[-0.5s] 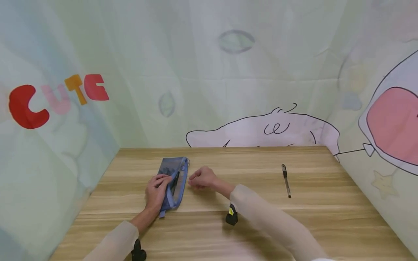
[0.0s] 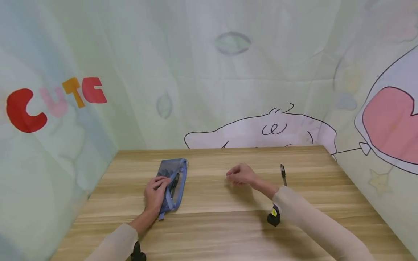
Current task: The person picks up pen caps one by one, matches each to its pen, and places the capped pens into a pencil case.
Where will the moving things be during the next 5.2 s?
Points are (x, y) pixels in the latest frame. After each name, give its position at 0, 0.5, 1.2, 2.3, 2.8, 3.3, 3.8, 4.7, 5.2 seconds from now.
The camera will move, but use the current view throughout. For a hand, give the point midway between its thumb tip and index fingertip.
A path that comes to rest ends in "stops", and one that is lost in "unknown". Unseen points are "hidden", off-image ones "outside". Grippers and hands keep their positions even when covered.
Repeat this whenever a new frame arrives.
clear pen with black cap: (284, 178) (284, 178) (287, 181) (266, 179) (228, 178) (192, 178) (180, 184) (175, 185) (174, 188)
right hand: (219, 176) (250, 167) (276, 167) (253, 165) (222, 166) (191, 166) (178, 173) (172, 180) (172, 180)

